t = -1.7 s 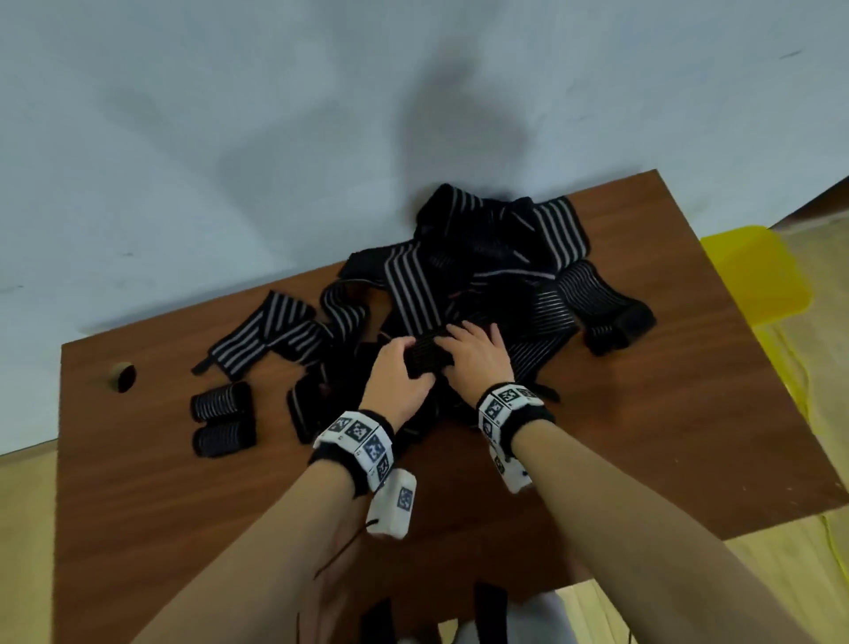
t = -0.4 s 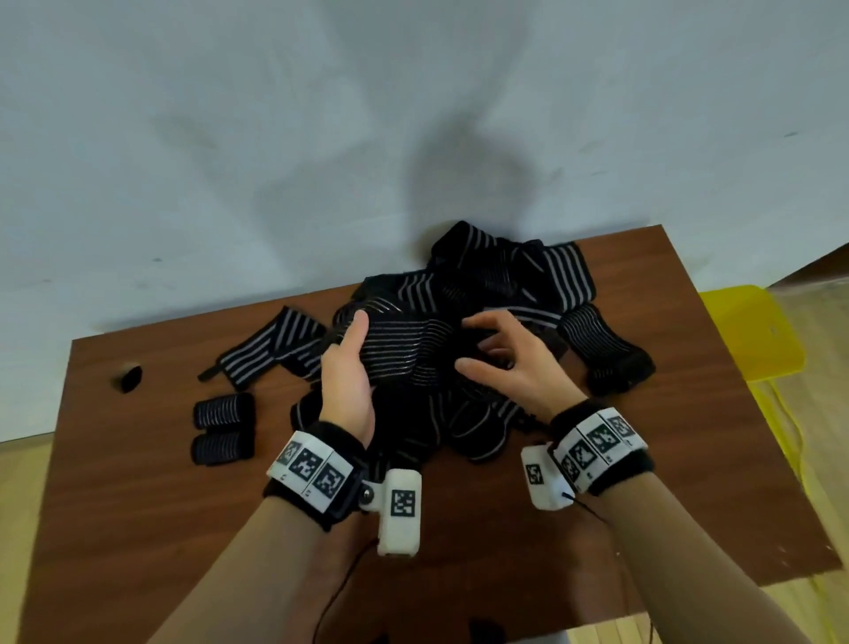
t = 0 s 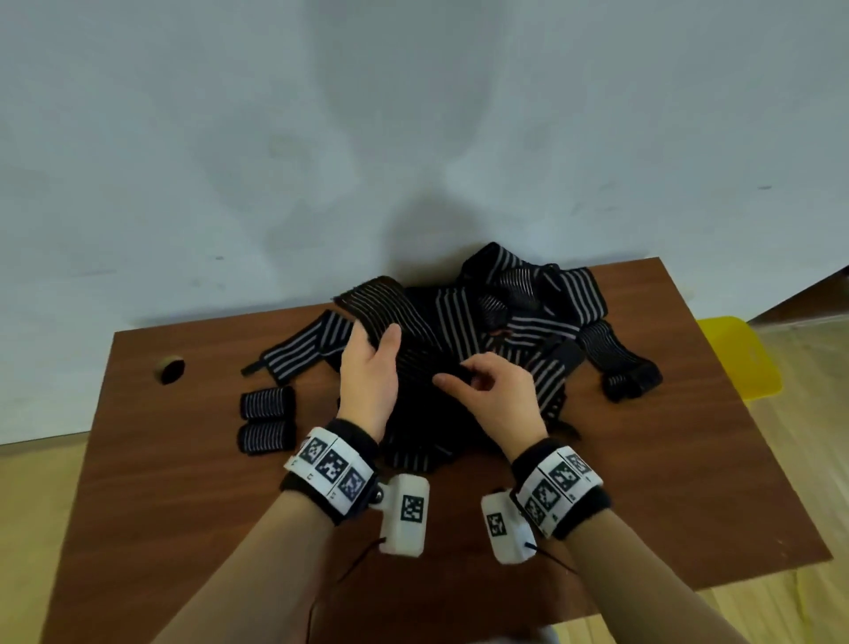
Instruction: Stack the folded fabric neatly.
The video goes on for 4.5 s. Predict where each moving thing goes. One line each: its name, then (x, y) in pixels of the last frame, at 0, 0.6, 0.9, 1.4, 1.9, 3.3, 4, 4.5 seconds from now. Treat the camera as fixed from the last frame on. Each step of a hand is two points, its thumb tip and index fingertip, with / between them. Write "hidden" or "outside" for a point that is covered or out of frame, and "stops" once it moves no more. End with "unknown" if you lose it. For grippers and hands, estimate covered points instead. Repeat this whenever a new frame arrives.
black pinstriped elastic wrap: (405, 339) (355, 379) (371, 366) (417, 384) (455, 389) (417, 458) (420, 472) (413, 478)
left hand: (394, 319)/(391, 314) (284, 344)/(292, 340) (340, 331)/(361, 329) (443, 447)/(436, 403) (412, 430)/(419, 422) (346, 432)/(363, 414) (378, 400)/(397, 389) (377, 419)/(400, 394)
right hand: (436, 381)/(454, 381) (494, 391)/(473, 386) (358, 416)/(377, 366) (429, 323)/(435, 364) (513, 321)/(489, 349) (471, 413)/(465, 398) (448, 420)/(445, 399) (447, 420)/(446, 407)

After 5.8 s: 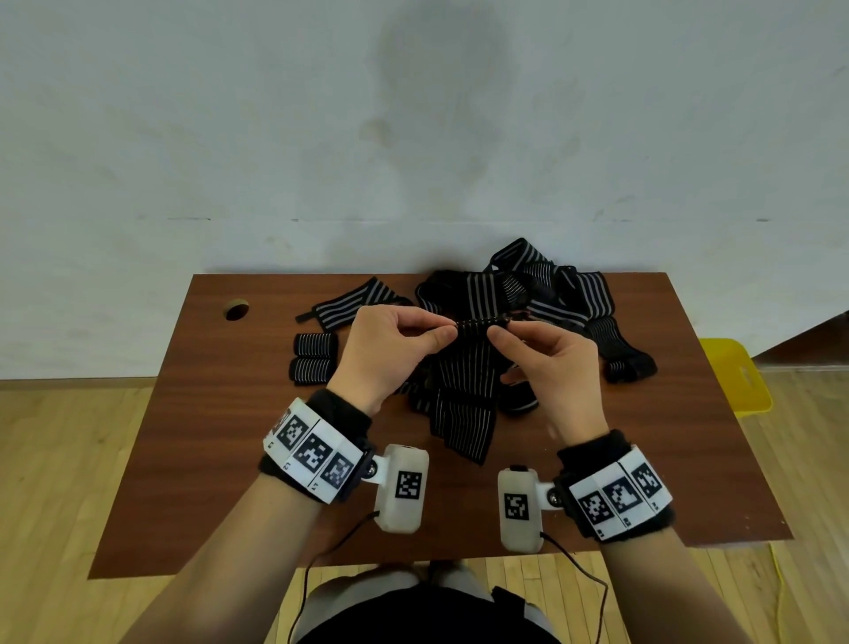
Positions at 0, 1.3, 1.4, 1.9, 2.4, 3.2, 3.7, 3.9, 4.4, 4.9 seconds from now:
black pinstriped elastic wrap: (468, 372) (466, 391) (471, 392) (473, 393) (475, 388) (468, 341) (462, 330) (457, 328) (455, 329) (456, 345)
left hand: (452, 329)/(452, 323) (442, 324)/(455, 334) (454, 335)/(461, 336) (464, 364)/(466, 346) (469, 348)/(472, 331) (453, 277)/(455, 266) (448, 280)/(455, 272) (440, 278)/(447, 269) (448, 276)/(456, 270) (449, 277)/(458, 289)
right hand: (497, 329)/(501, 327) (505, 356)/(508, 359) (506, 351)/(508, 352) (508, 354)/(504, 354) (511, 341)/(515, 338) (504, 286)/(498, 278) (497, 277)/(480, 271) (487, 285)/(457, 285) (474, 307)/(477, 282) (475, 310)/(473, 287)

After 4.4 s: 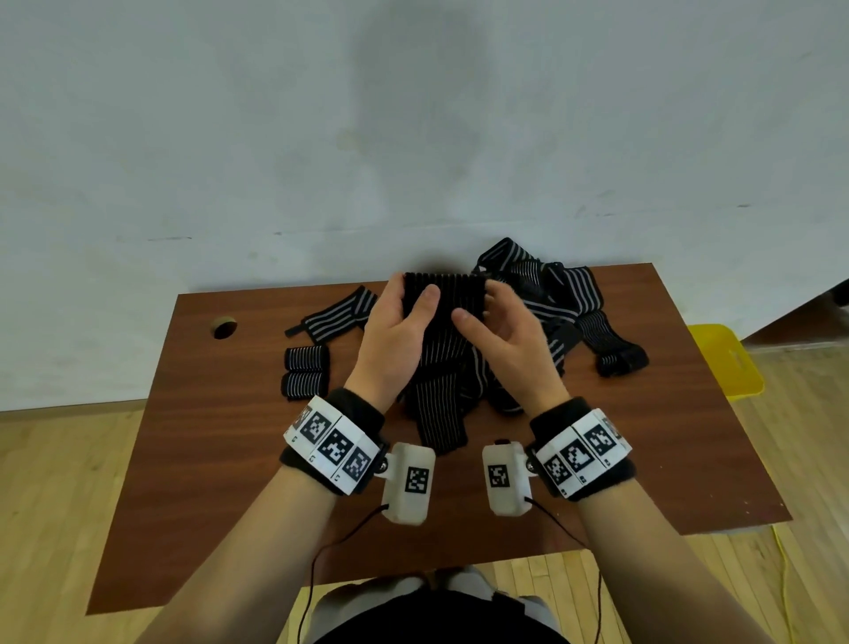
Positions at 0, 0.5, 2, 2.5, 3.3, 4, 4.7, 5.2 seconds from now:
black pinstriped elastic wrap: (442, 339) (444, 356) (433, 364) (431, 372) (438, 381) (438, 402) (428, 381) (431, 371)
left hand: (431, 286)/(439, 279) (432, 288)/(442, 298) (427, 351)/(430, 330) (421, 337)/(426, 332) (424, 314)/(437, 334) (430, 351)/(435, 360) (400, 342)/(401, 344) (417, 353)/(422, 340)
right hand: (459, 315)/(462, 289) (461, 319)/(457, 296) (452, 354)/(450, 337) (450, 360)/(448, 341) (446, 346)/(444, 330) (452, 380)/(444, 365) (431, 378)/(429, 381) (450, 353)/(442, 341)

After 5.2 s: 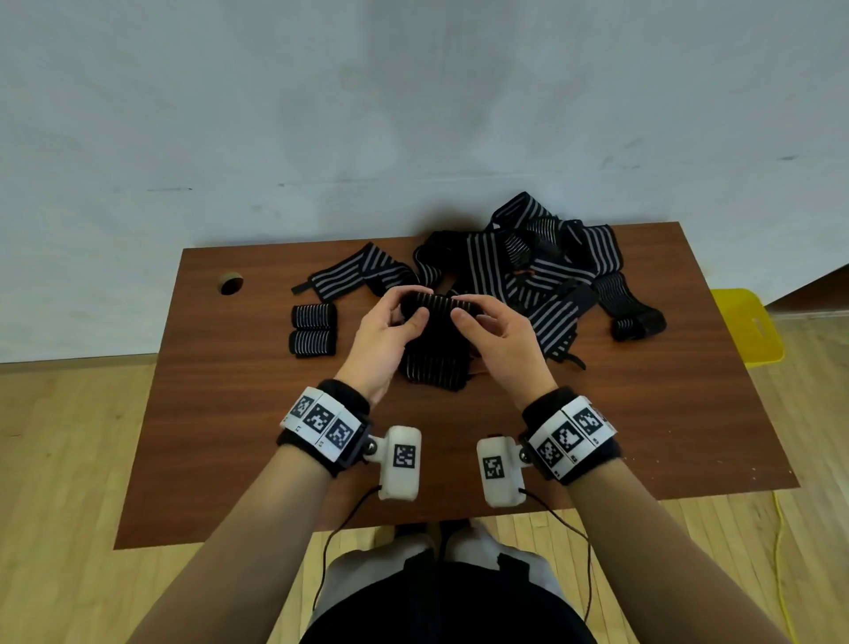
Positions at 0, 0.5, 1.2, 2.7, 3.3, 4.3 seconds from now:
black pinstriped elastic wrap: (439, 332) (431, 356) (441, 356) (443, 368) (448, 360) (439, 357)
left hand: (425, 313)/(431, 299) (414, 303)/(429, 312) (416, 310)/(422, 318) (433, 343)/(433, 327) (427, 320)/(438, 321) (431, 330)/(441, 345)
right hand: (459, 314)/(451, 301) (445, 332)/(434, 314) (440, 333)/(438, 314) (460, 346)/(455, 336) (459, 354)/(462, 324) (450, 372)/(444, 339)

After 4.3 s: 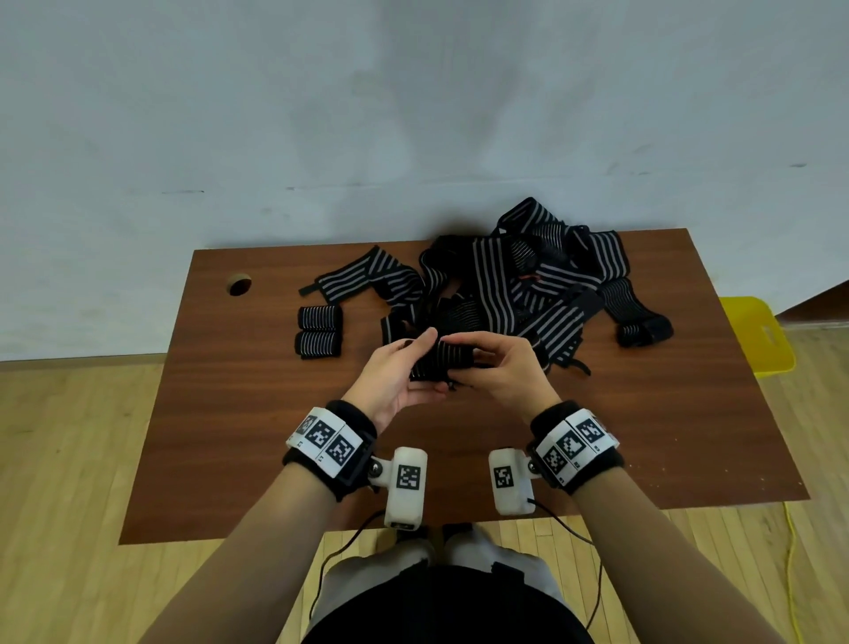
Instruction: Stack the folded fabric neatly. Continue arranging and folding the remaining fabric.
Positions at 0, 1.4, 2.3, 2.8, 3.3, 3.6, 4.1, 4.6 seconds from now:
black pinstriped elastic wrap: (442, 359) (318, 355) (320, 365) (320, 352) stops
black pinstriped elastic wrap: (458, 316) (458, 316) (458, 316) (458, 316) (458, 316) (458, 316) (462, 302) (477, 283)
left hand: (434, 331)/(444, 347) (304, 354)/(308, 347) (301, 365)/(296, 359) (309, 319)/(311, 311) (440, 290)/(447, 286) (444, 259)/(464, 282) (478, 301)/(459, 294) (463, 303)/(459, 286)
right hand: (453, 373)/(446, 341) (319, 375)/(331, 350) (330, 376)/(343, 368) (336, 340)/(332, 336) (468, 321)/(467, 305) (468, 326)/(464, 294) (480, 294)/(474, 290) (504, 265)/(500, 270)

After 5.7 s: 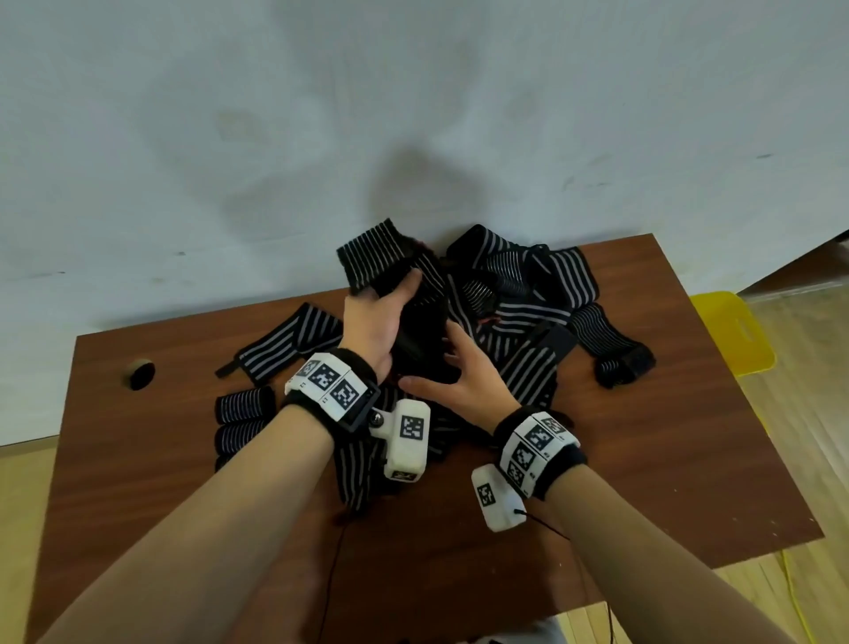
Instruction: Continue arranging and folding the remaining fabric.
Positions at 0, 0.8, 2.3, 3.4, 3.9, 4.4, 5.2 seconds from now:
black pinstriped elastic wrap: (387, 263) (469, 288) (434, 248) (465, 243) (449, 227) (421, 225) (421, 230)
tangled pile of black and grey striped wraps: (458, 348) (456, 377) (456, 341) (465, 344) (473, 337) (462, 346) (455, 349)
left hand: (418, 278)/(415, 272) (444, 282)/(461, 333) (433, 261)/(421, 242) (465, 241)/(455, 243) (438, 216)/(433, 224) (398, 200)/(406, 215) (386, 223)/(386, 210)
right hand: (404, 380)/(422, 326) (476, 280)/(474, 301) (479, 307)/(470, 283) (476, 286)/(487, 261) (486, 283)/(488, 257) (499, 296)/(504, 290) (459, 253)/(460, 259)

